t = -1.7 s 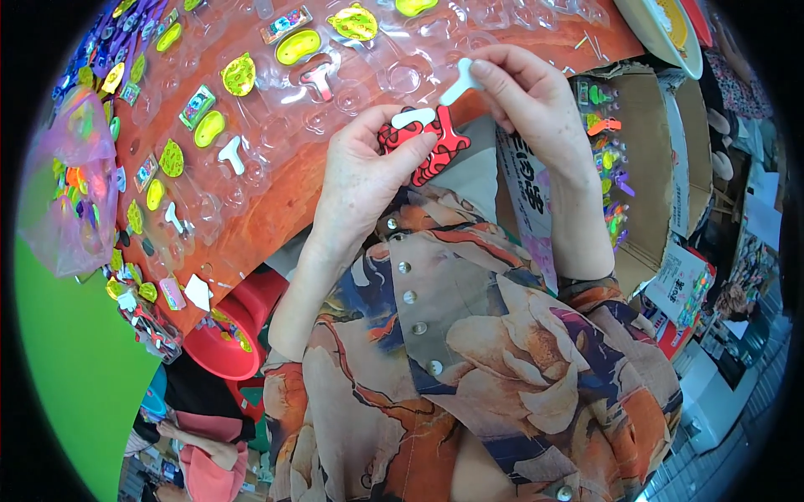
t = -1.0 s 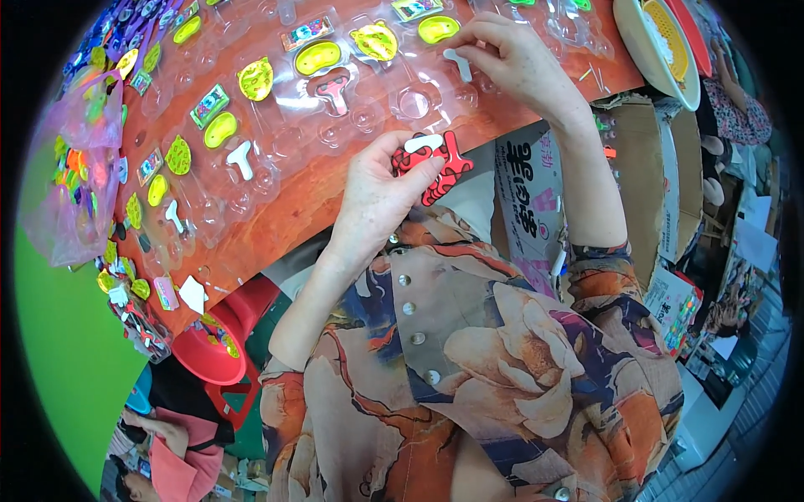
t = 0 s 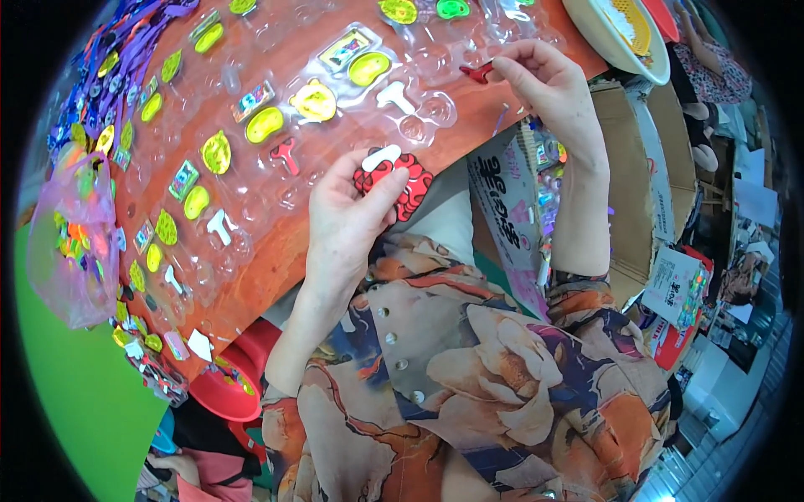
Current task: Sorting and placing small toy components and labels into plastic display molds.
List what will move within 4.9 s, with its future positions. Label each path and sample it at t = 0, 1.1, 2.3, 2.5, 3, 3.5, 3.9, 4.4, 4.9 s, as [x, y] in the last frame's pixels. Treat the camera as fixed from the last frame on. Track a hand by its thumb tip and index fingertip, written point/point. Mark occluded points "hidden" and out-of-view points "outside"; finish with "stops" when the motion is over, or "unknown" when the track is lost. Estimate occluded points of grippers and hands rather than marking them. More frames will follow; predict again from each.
bunch of red T-shaped labels: [396, 183] [437, 76] [482, 89] [482, 104] [486, 97] [443, 41] [431, 44] [411, 50] [408, 36]
red and white T-shaped label: [477, 73] [467, 35] stops
red and white T-shaped label: [381, 158] [409, 66] [487, 61] [561, 37] [528, 24] stops
red and white T-shaped label: hidden hidden hidden hidden hidden hidden hidden [433, 47] [411, 16]
left hand: [402, 169]/[390, 153] [440, 65]/[432, 62] [492, 81]/[478, 75] [487, 94]/[473, 86] [490, 86]/[476, 79] [443, 31]/[439, 30] [430, 29]/[431, 32] [413, 31]/[418, 36] [406, 19]/[413, 23]
right hand: [497, 63]/[493, 65] [480, 61]/[473, 57] [505, 52]/[498, 53] [572, 36]/[564, 32] [535, 12]/[534, 5] [477, 34]/[473, 34] [451, 32]/[451, 39] [452, 17]/[441, 14] [428, 10]/[424, 9]

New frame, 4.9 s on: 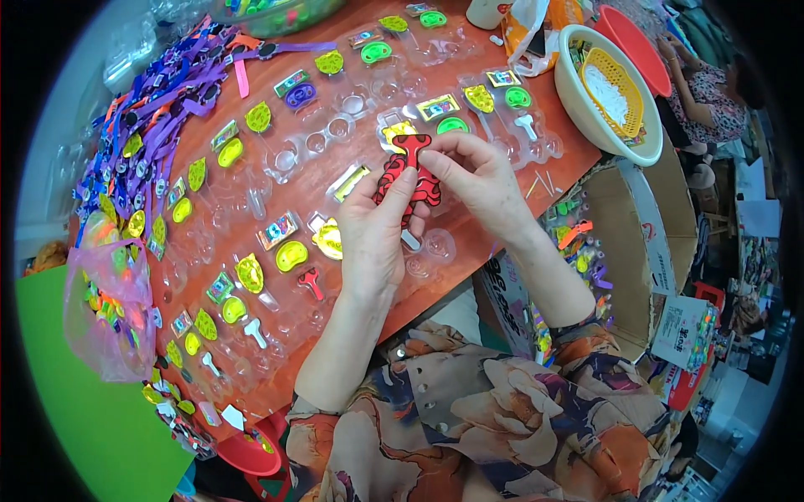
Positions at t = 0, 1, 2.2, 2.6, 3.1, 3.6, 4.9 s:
bunch of red T-shaped labels: [408, 186] [384, 202] [362, 182] [350, 185] [347, 184] [328, 180] [343, 180]
red and white T-shaped label: [412, 148] [442, 40] stops
red and white T-shaped label: hidden hidden [371, 151] [401, 123] [391, 63] [384, 76] [384, 76]
left hand: [406, 170]/[412, 167] [374, 191]/[378, 187] [369, 179]/[366, 170] [351, 178]/[348, 172] [347, 179]/[344, 172] [324, 174]/[331, 169] [349, 172]/[349, 166]
right hand: [426, 156]/[423, 149] [465, 40]/[467, 35] [383, 142]/[389, 141] [414, 114]/[415, 106] [406, 65]/[403, 57] [372, 130]/[372, 123] [347, 145]/[346, 136]

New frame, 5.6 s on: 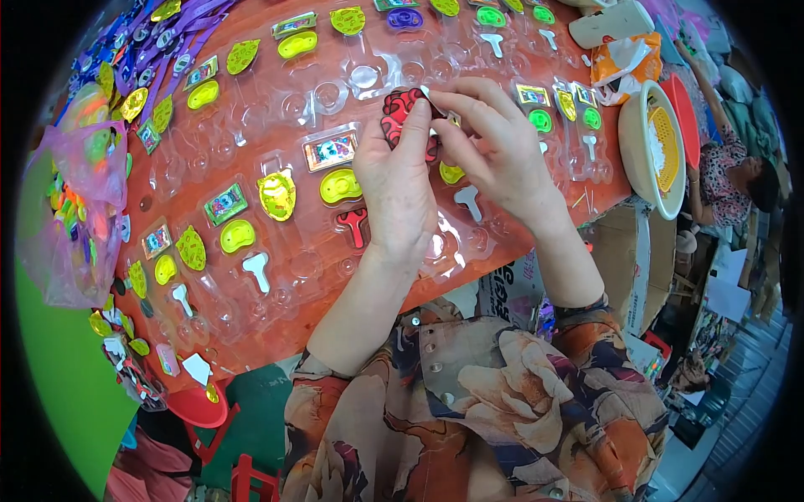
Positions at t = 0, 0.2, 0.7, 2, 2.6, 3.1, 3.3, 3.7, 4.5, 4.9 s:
bunch of red T-shaped labels: [407, 122] [411, 124] [409, 128] [387, 129] [231, 206] [220, 209] [225, 212] [232, 215] [205, 215] [191, 217]
red and white T-shaped label: hidden [445, 119] [463, 119] [405, 55] stops
red and white T-shaped label: hidden [429, 97] [437, 113] [422, 104] [355, 89] [296, 83] stops
left hand: [417, 101]/[419, 98] [424, 104]/[425, 99] [423, 108]/[422, 106] [401, 105]/[401, 106] [233, 189]/[240, 184] [208, 187]/[228, 186] [205, 191]/[229, 188] [217, 195]/[242, 190] [193, 198]/[209, 192] [178, 202]/[190, 199]
right hand: [445, 122]/[444, 102] [463, 125]/[449, 103] [480, 128]/[463, 104] [465, 125]/[446, 104] [334, 65]/[331, 54] [291, 165]/[259, 147] [271, 211]/[231, 196] [252, 199]/[249, 174] [237, 186]/[224, 167] [229, 200]/[207, 193]

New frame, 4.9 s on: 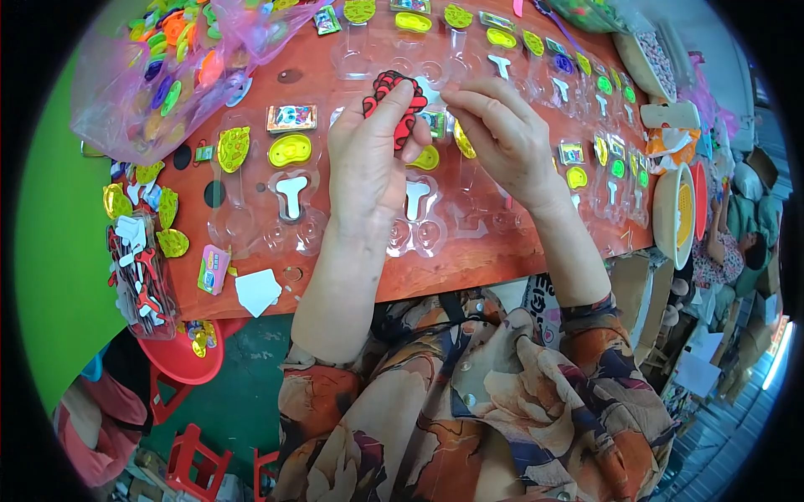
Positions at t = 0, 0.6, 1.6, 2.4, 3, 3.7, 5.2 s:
bunch of red T-shaped labels: [394, 107] [373, 100] [387, 97] [412, 99] [481, 175] [492, 157] [514, 160]
red and white T-shaped label: [430, 92] [403, 50] stops
red and white T-shaped label: [508, 192] [508, 192] [508, 192] [508, 192] [508, 192] hidden [529, 198]
left hand: [398, 84]/[402, 91] [372, 82]/[384, 83] [381, 79]/[395, 83] [397, 74]/[420, 83] [481, 152]/[489, 159] [492, 148]/[498, 154] [516, 163]/[514, 154]
right hand: [454, 114]/[451, 95] [420, 59]/[416, 47] [425, 98]/[431, 87] [440, 127]/[429, 96] [575, 197]/[571, 181] [508, 189]/[513, 184] [532, 224]/[524, 212]

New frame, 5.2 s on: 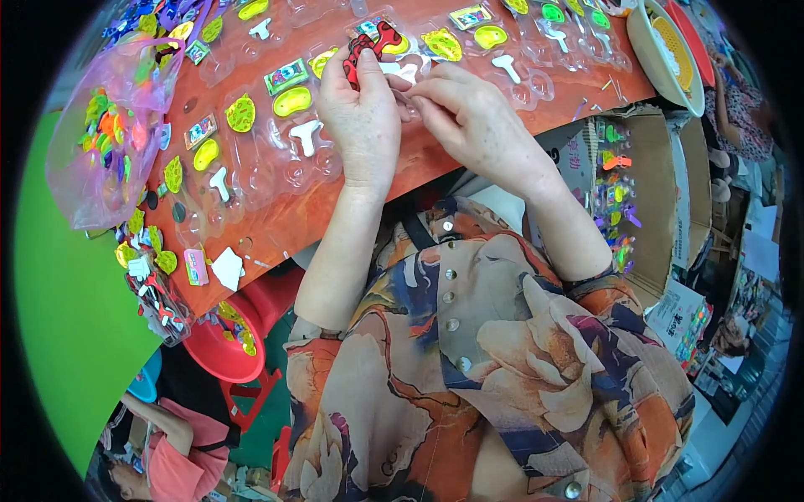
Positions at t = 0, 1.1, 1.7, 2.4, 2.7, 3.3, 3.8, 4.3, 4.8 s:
bunch of red T-shaped labels: [371, 50] [339, 72] hidden hidden hidden hidden hidden hidden hidden
left hand: [366, 51]/[374, 45] [330, 60]/[347, 55] [108, 258]/[101, 251] [126, 140]/[123, 144] outside outside outside unknown
right hand: [425, 98]/[416, 91] [433, 79]/[423, 66] [451, 143]/[442, 128] [426, 173]/[422, 145] [507, 129]/[520, 95] [517, 125]/[525, 99] [513, 111]/[518, 92] [512, 109]/[519, 88] [538, 98]/[551, 78]

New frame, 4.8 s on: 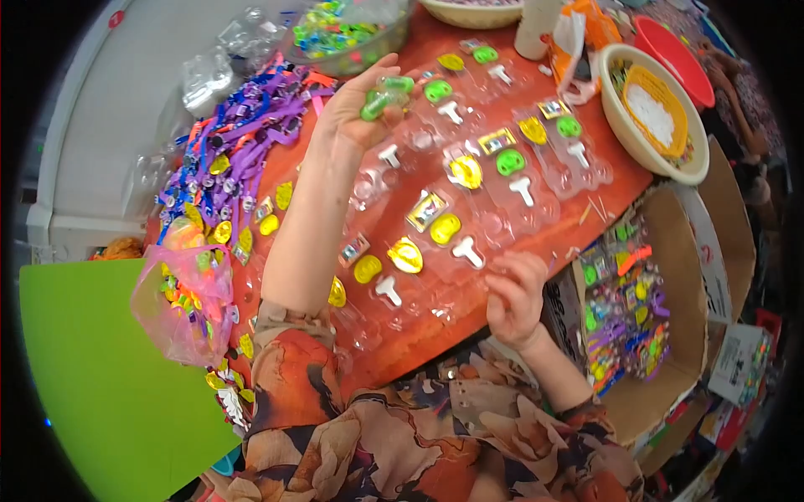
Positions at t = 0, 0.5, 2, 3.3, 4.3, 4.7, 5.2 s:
handful of green and yellow toy tubes: [387, 95] [469, 221] [497, 270] [416, 236] [389, 278] [399, 301] [382, 357]
small yellow toy tube: hidden hidden [513, 242] [519, 180] [515, 196] stops
small green toy tube: hidden hidden hidden hidden [466, 244] [455, 260] [455, 260]
small yellow toy tube: hidden hidden hidden hidden [403, 267] [409, 285] [410, 317]
left hand: [392, 66]/[393, 56] [493, 186]/[478, 168] [519, 233]/[530, 231] [409, 203]/[425, 208] [368, 252]/[397, 244] [391, 284]/[396, 262] [376, 340]/[384, 321]
right hand: [490, 289]/[492, 275] [489, 215]/[498, 203] [523, 237]/[513, 218] [524, 198]/[529, 191] [471, 254]/[479, 245] [440, 305]/[435, 292] [422, 330]/[422, 317]

